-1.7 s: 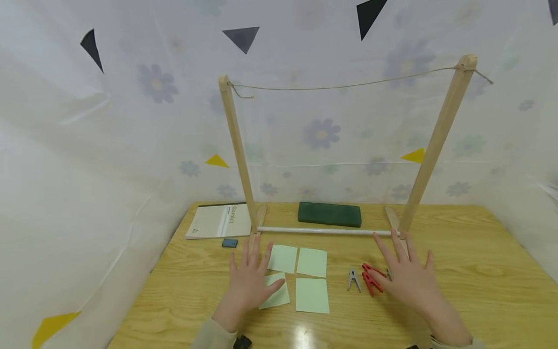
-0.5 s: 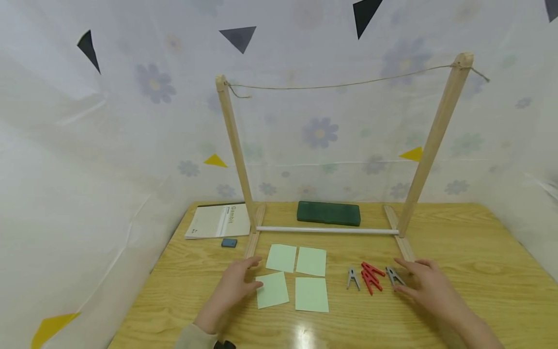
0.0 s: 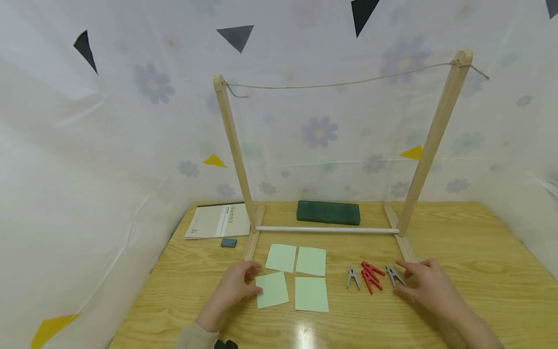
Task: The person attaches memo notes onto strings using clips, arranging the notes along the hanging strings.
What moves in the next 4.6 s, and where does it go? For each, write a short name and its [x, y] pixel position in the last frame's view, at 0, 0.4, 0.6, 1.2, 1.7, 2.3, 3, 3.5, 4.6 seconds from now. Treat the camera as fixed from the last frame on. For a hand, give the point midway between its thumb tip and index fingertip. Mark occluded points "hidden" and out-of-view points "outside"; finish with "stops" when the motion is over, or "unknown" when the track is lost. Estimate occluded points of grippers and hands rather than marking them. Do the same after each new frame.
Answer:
light green memo note: [272, 290] [272, 290] [272, 290] [272, 289] [270, 289] [272, 282] [271, 264] [269, 252] [270, 224]
gray clothespin: [394, 275] [394, 275] [394, 275] [395, 275] [395, 274] [394, 259] [391, 234] [385, 225] [358, 205]
left hand: [265, 281] [263, 284] [264, 285] [263, 287] [262, 281] [262, 271] [263, 254] [262, 241] [265, 211]
right hand: [397, 277] [395, 278] [394, 278] [399, 283] [400, 283] [401, 267] [399, 241] [393, 228] [363, 201]

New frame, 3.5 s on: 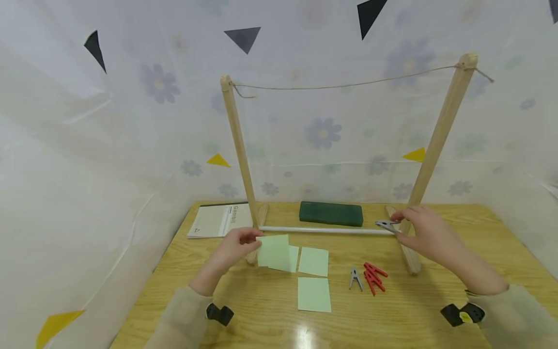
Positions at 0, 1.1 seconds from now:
light green memo note: [273, 251] [275, 223]
gray clothespin: [388, 226] [362, 205]
left hand: [265, 240] [268, 211]
right hand: [396, 229] [366, 202]

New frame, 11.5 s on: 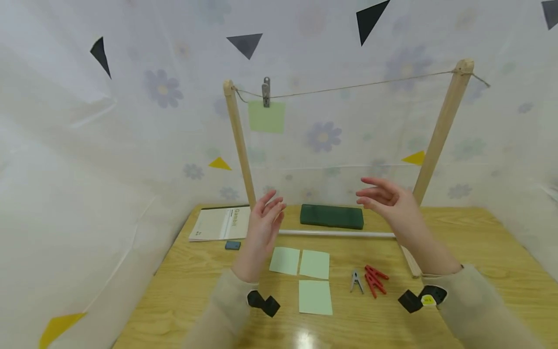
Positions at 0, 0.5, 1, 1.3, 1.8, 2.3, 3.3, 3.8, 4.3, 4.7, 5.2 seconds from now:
left hand: [281, 196] [284, 212] [285, 229] [286, 236] [295, 245] [300, 260] [305, 276] [306, 281] [306, 285] [305, 287] [305, 290]
right hand: [363, 188] [376, 211] [383, 233] [385, 240] [385, 251] [382, 255] [381, 259] [379, 263] [378, 269] stops

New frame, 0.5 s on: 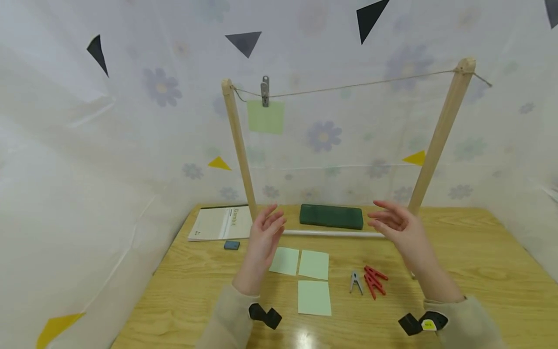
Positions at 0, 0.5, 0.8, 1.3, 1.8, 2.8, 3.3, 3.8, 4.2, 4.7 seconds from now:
left hand: [283, 212] [284, 229] [285, 236] [294, 245] [300, 260] [304, 276] [305, 281] [305, 285] [304, 287] [305, 290]
right hand: [375, 211] [383, 233] [385, 241] [385, 251] [382, 256] [380, 260] [379, 264] [378, 269] stops

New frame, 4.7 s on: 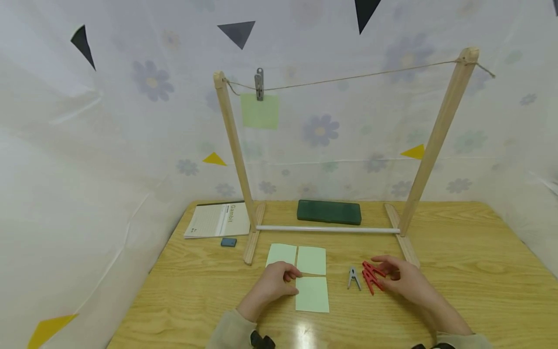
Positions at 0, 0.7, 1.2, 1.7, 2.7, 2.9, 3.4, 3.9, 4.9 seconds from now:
light green memo note: [312, 294] [312, 293] [311, 292] [311, 291] [314, 293] [315, 288] [312, 279] [306, 269] [298, 250]
red clothespin: [374, 269] [374, 268] [374, 268] [374, 268] [378, 262] [375, 263] [377, 257] [381, 254] [384, 218]
left hand: [302, 287] [302, 285] [301, 285] [301, 285] [305, 279] [304, 276] [301, 267] [293, 260] [288, 241]
right hand: [375, 270] [377, 271] [378, 270] [377, 270] [381, 266] [380, 267] [381, 262] [386, 257] [391, 218]

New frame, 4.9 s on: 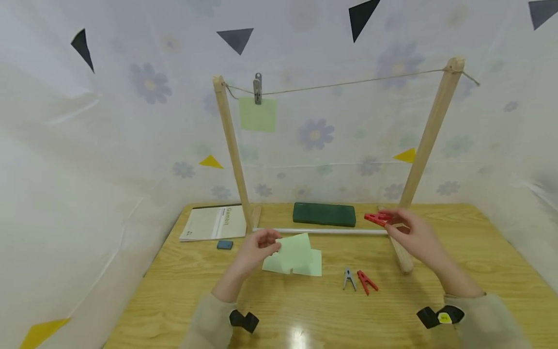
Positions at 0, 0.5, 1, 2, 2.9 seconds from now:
light green memo note: [295, 251] [295, 241] [294, 225] [305, 204] [307, 183]
red clothespin: [378, 219] [373, 205] [372, 193] [365, 172] [367, 131]
left hand: [284, 242] [285, 232] [284, 214] [292, 193] [298, 171]
right hand: [385, 219] [381, 205] [379, 193] [370, 167] [372, 130]

